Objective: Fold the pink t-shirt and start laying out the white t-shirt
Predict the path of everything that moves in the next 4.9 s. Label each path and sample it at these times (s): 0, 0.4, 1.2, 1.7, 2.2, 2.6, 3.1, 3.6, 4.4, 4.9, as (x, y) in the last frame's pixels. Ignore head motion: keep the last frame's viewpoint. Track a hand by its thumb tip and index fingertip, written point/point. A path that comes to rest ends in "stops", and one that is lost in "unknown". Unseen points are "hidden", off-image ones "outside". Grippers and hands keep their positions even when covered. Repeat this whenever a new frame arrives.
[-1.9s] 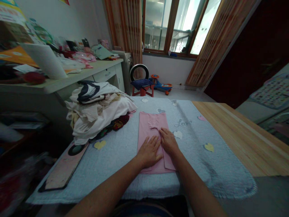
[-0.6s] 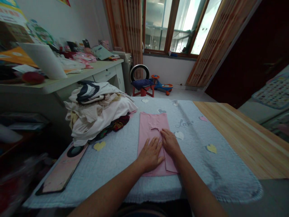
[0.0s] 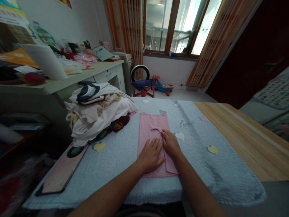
left hand: (165, 158)/(163, 143) (165, 159)/(163, 144) (160, 164)/(158, 148) (148, 178)/(148, 166) (140, 175)/(150, 169) (142, 169)/(149, 168) (143, 166)/(149, 165) (138, 168)/(148, 162) (142, 166)/(148, 163) (143, 166)/(147, 163)
right hand: (164, 138)/(160, 132) (164, 138)/(160, 133) (167, 147)/(161, 139) (165, 153)/(162, 145) (165, 153)/(164, 152) (166, 155)/(164, 156) (160, 171)/(163, 156) (171, 171)/(163, 157) (176, 166)/(169, 162) (178, 164)/(171, 158)

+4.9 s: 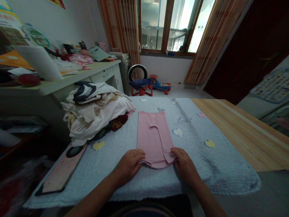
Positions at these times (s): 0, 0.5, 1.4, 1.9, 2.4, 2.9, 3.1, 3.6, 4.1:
pink t-shirt: (154, 140) (154, 141) (155, 139) (154, 140) (154, 146) (153, 142) (153, 140) (153, 137) (154, 135)
left hand: (142, 162)/(146, 159) (138, 165)/(147, 162) (140, 164)/(149, 156) (137, 163)/(148, 157) (142, 167)/(146, 171) (144, 140)/(146, 140) (145, 135)/(149, 133) (143, 126)/(145, 123) (141, 121)/(141, 117)
right hand: (177, 160)/(169, 153) (176, 161)/(171, 159) (175, 156)/(168, 151) (174, 154)/(168, 154) (174, 159)/(172, 163) (166, 137)/(162, 139) (164, 132)/(160, 133) (163, 122)/(163, 125) (166, 121)/(167, 119)

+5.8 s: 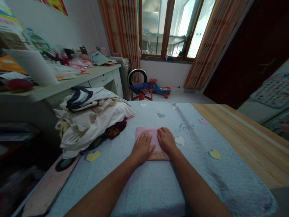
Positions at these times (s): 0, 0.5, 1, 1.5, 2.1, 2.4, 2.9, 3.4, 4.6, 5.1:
left hand: (154, 145)/(151, 136) (152, 145)/(149, 135) (147, 138)/(150, 131) (152, 139)/(150, 131) (149, 139)/(152, 134) (150, 140)/(152, 133) (151, 141)/(152, 134) (150, 142)/(152, 134) stops
right hand: (158, 134)/(158, 132) (159, 135)/(157, 131) (155, 137)/(153, 131) (156, 136)/(159, 129) (156, 137)/(158, 130) (156, 137)/(155, 133) (156, 137)/(156, 131) (156, 137)/(155, 133) (153, 139)/(153, 132) (157, 137)/(157, 131)

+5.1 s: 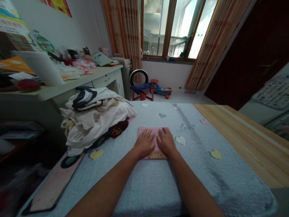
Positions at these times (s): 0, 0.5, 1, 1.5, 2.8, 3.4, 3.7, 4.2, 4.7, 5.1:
right hand: (158, 136)/(159, 131) (159, 137)/(161, 129) (160, 135)/(157, 132) (158, 137)/(156, 132) (158, 137)/(156, 134) (157, 137)/(156, 131) (157, 137)/(158, 130) (155, 138)/(153, 133) (157, 137)/(158, 130) (159, 136)/(159, 129)

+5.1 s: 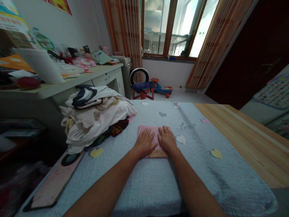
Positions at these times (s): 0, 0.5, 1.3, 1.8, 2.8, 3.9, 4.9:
left hand: (156, 144)/(154, 133) (158, 146)/(154, 133) (154, 142)/(153, 132) (154, 142)/(156, 135) (151, 138)/(149, 130) (151, 138)/(149, 130) (155, 143)/(154, 132)

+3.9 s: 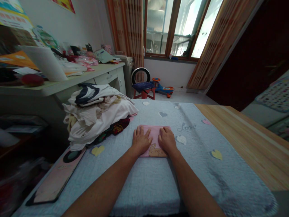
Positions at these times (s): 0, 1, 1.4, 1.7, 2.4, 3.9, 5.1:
left hand: (151, 138)/(150, 129) (155, 143)/(154, 132) (158, 144)/(156, 131) (158, 144)/(155, 132) (156, 141)/(157, 133) (154, 138)/(155, 130) (156, 144)/(152, 134)

